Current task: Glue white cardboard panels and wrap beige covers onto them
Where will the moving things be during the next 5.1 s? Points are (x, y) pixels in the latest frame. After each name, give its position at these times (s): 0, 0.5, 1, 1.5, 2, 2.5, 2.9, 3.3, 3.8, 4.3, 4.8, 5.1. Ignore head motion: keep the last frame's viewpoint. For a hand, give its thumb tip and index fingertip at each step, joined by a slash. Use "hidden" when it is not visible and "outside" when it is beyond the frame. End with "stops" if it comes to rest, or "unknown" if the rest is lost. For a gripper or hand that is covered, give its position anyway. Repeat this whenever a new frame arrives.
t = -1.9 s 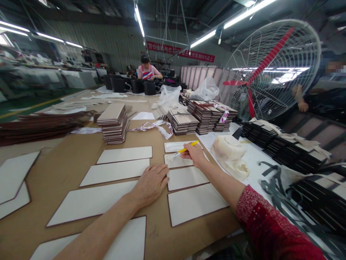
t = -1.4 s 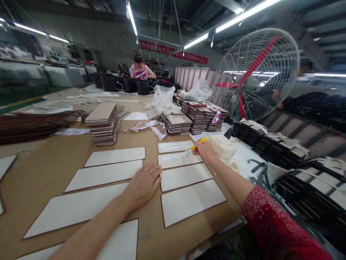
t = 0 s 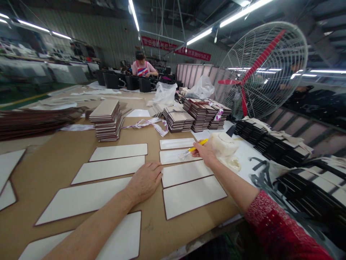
yellow-handled glue brush: (195, 148) (209, 146) (188, 160) (182, 163) (199, 160) (218, 159) (206, 162) (184, 171) (209, 165) (229, 161) (210, 181) (196, 185)
left hand: (162, 173)/(164, 169) (161, 174)/(164, 169) (162, 188)/(163, 190) (161, 184)/(162, 187) (161, 184)/(161, 188) (161, 184)/(162, 188) (160, 185)/(160, 188) (159, 185)/(160, 188) (159, 184)/(159, 189) (160, 182)/(160, 187) (166, 223)/(171, 218) (163, 225)/(170, 217)
right hand: (193, 142)/(193, 145) (208, 143)/(208, 146) (189, 154)/(191, 156) (182, 157)/(184, 159) (198, 155)/(200, 157) (216, 155)/(217, 157) (206, 156)/(208, 158) (185, 163)/(188, 166) (208, 160)/(210, 162) (228, 156)/(231, 157) (215, 174)/(216, 176) (197, 179)/(199, 181)

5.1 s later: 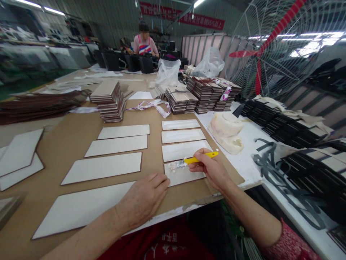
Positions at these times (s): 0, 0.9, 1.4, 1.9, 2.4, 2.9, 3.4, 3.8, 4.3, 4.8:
yellow-handled glue brush: (194, 160) (223, 155) (237, 154) (193, 170) (223, 164) (243, 162) (248, 161) (199, 126) (118, 116) (111, 119)
left hand: (163, 191)/(170, 185) (163, 192)/(171, 186) (161, 191)/(169, 187) (162, 193)/(169, 188) (161, 193)/(168, 189) (160, 193)/(169, 189) (163, 194)/(167, 193) (120, 157)/(127, 155) (100, 140)/(104, 141) (99, 140)/(103, 141)
right hand: (195, 154)/(197, 157) (224, 151)/(225, 153) (236, 149)/(238, 152) (195, 162)/(196, 166) (223, 158)/(225, 161) (244, 156)/(246, 159) (244, 154)/(246, 155) (198, 118)/(199, 120) (118, 111)/(119, 113) (110, 114)/(111, 117)

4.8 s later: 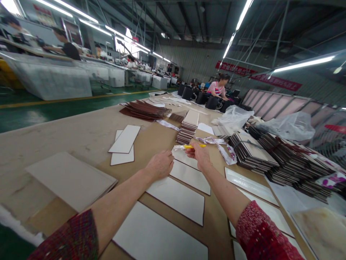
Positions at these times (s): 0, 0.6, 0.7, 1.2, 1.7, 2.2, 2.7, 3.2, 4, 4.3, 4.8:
yellow-handled glue brush: (190, 147) (198, 151) (201, 152) (219, 160) (220, 156) (188, 151) (206, 158) (225, 168) (218, 165) (227, 170) (205, 166)
left hand: (173, 161)/(173, 162) (173, 162)/(173, 163) (173, 162)/(173, 163) (173, 162)/(173, 163) (172, 162)/(171, 163) (172, 162)/(170, 163) (172, 161)/(170, 163) (172, 162)/(170, 163) (170, 171)/(169, 166) (161, 188)/(163, 182) outside/(133, 256)
right hand: (191, 143)/(190, 146) (197, 146)/(196, 148) (200, 147)/(200, 149) (218, 155)/(218, 156) (221, 150)/(218, 153) (189, 146)/(187, 149) (205, 153)/(204, 155) (224, 162)/(223, 164) (219, 159)/(218, 161) (228, 165)/(227, 167) (206, 161)/(204, 163)

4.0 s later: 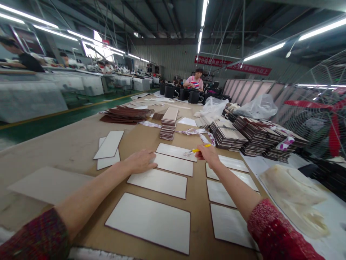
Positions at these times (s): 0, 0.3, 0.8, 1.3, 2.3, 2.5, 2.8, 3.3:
yellow-handled glue brush: (197, 149) (202, 151) (183, 151) (168, 148) (186, 155) (195, 157) (204, 159) (174, 151)
left hand: (156, 163)/(155, 159) (148, 177)/(150, 173) (119, 232)/(126, 228) (144, 167)/(151, 165) (142, 170)/(148, 166) stops
right hand: (197, 144)/(197, 146) (203, 147)/(202, 149) (183, 147)/(181, 149) (169, 145)/(168, 147) (184, 148)/(184, 154) (192, 150)/(193, 156) (203, 155)/(204, 158) (176, 148)/(174, 150)

